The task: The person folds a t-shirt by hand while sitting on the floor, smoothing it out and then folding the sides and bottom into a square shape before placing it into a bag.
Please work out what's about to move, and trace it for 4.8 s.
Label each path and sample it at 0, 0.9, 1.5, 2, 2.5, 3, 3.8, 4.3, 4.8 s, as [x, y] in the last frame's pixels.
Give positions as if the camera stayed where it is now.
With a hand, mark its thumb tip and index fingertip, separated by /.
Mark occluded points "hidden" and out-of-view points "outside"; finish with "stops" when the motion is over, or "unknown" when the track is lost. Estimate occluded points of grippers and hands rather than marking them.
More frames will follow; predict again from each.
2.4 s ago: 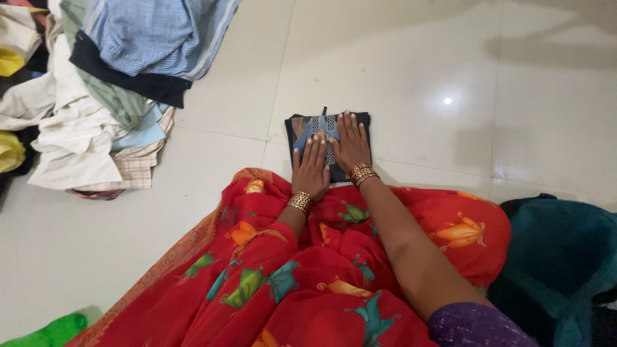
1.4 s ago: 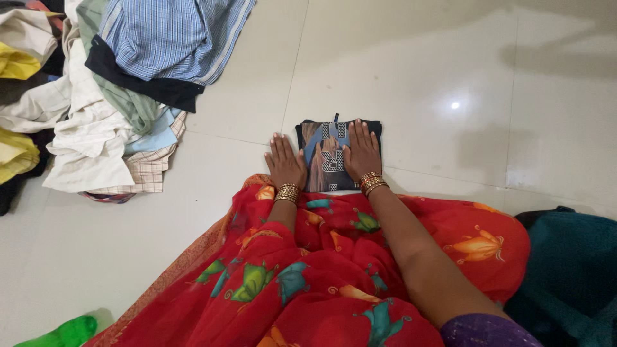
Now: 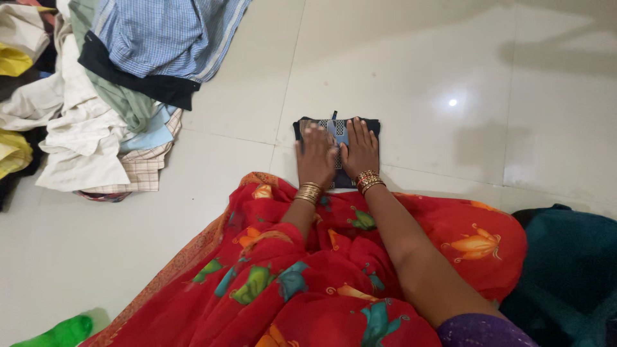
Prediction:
dark navy printed t-shirt: [337, 153] [337, 153] [337, 153] [337, 153] [337, 150] [351, 117] [339, 142] [345, 160] [346, 163]
left hand: [333, 149]/[320, 127] [318, 155]/[307, 134] [325, 166]/[310, 144] [341, 192]/[353, 169] [349, 175]/[352, 160] [348, 122]/[346, 104] [342, 185]/[336, 158] [341, 197]/[335, 178] [307, 172]/[304, 168]
right hand: [343, 144]/[351, 121] [364, 144]/[380, 123] [449, 127]/[454, 120] [424, 145]/[431, 134] [424, 146]/[430, 135] [426, 146]/[437, 132] [389, 156]/[397, 142] [392, 139]/[392, 136] [386, 137]/[393, 136]

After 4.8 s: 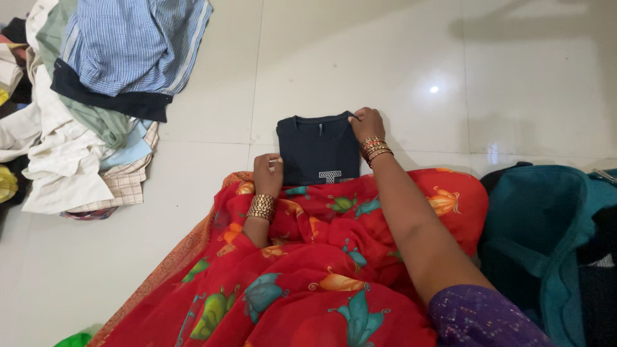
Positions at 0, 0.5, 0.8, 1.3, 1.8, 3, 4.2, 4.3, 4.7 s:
left hand: [279, 160]/[277, 157] [285, 154]/[284, 152] [279, 141]/[277, 140] [334, 118]/[331, 102] [332, 125]/[332, 118] [292, 119]/[289, 113] [285, 128]/[282, 127] stops
right hand: [350, 118]/[357, 116] [350, 117]/[354, 116] [349, 113]/[351, 112] [344, 119]/[346, 118] [347, 120]/[341, 111] [345, 117]/[343, 123] [341, 121]/[353, 118] [342, 123]/[353, 119] [341, 121]/[346, 113]

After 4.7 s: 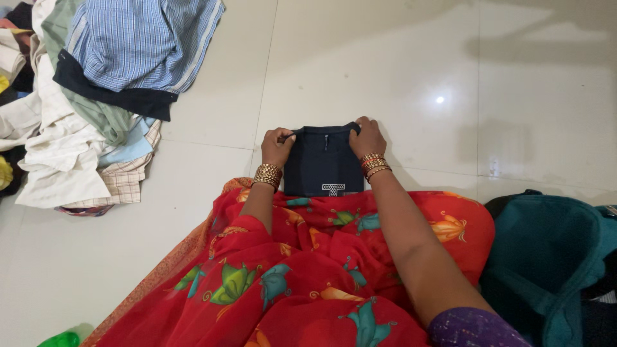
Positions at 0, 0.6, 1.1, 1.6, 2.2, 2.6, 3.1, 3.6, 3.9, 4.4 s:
dark navy printed t-shirt: [324, 161] [322, 160] [323, 160] [322, 159] [324, 158] [317, 147] stops
left hand: [293, 137]/[290, 135] [286, 132]/[283, 132] [286, 130]/[283, 130] [292, 133]/[286, 133] [307, 155]/[301, 144] [317, 152]/[301, 131] [316, 150]/[300, 128] [317, 151]/[300, 130] [315, 153]/[300, 130] [314, 156]/[300, 132]
right hand: [352, 131]/[357, 123] [357, 125]/[359, 130] [354, 124]/[360, 125] [351, 132]/[353, 127] [352, 128]/[360, 118] [323, 143]/[333, 121] [323, 140]/[333, 117] [336, 137]/[350, 116] [314, 154]/[320, 128] [307, 144]/[313, 120]

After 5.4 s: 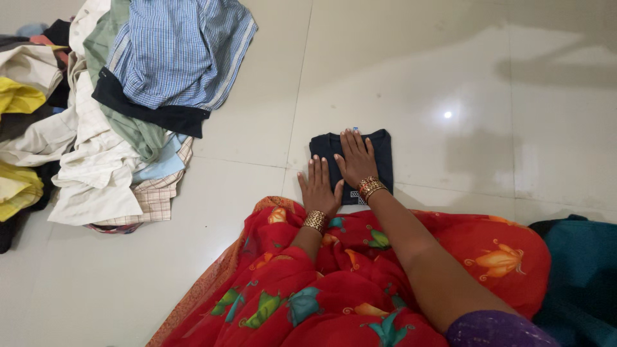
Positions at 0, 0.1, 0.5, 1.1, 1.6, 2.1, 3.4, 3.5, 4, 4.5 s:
dark navy printed t-shirt: [351, 168] [351, 168] [351, 168] [351, 168] [351, 168] [351, 168] [351, 168] [351, 168] [351, 168] [368, 175]
left hand: [342, 179]/[323, 159] [347, 178]/[329, 157] [340, 159]/[325, 138] [304, 166]/[286, 150] [350, 171]/[333, 150] [345, 169]/[330, 148] [344, 169]/[327, 146] [344, 170]/[327, 146] [342, 169]/[332, 146] [310, 183]/[303, 170]
right hand: [336, 155]/[343, 132] [336, 155]/[343, 133] [337, 156]/[342, 134] [335, 157]/[340, 134] [335, 154]/[340, 133] [336, 154]/[343, 132] [352, 160]/[368, 137] [361, 153]/[380, 133] [375, 160]/[394, 143] [371, 151]/[377, 134]

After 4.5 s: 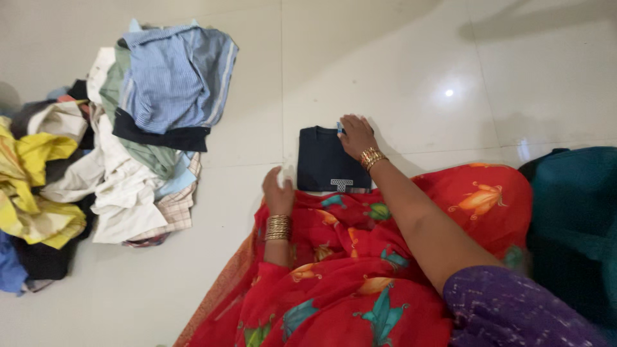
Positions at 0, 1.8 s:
dark navy printed t-shirt: [334, 159] outside
right hand: [339, 137]/[342, 120] outside

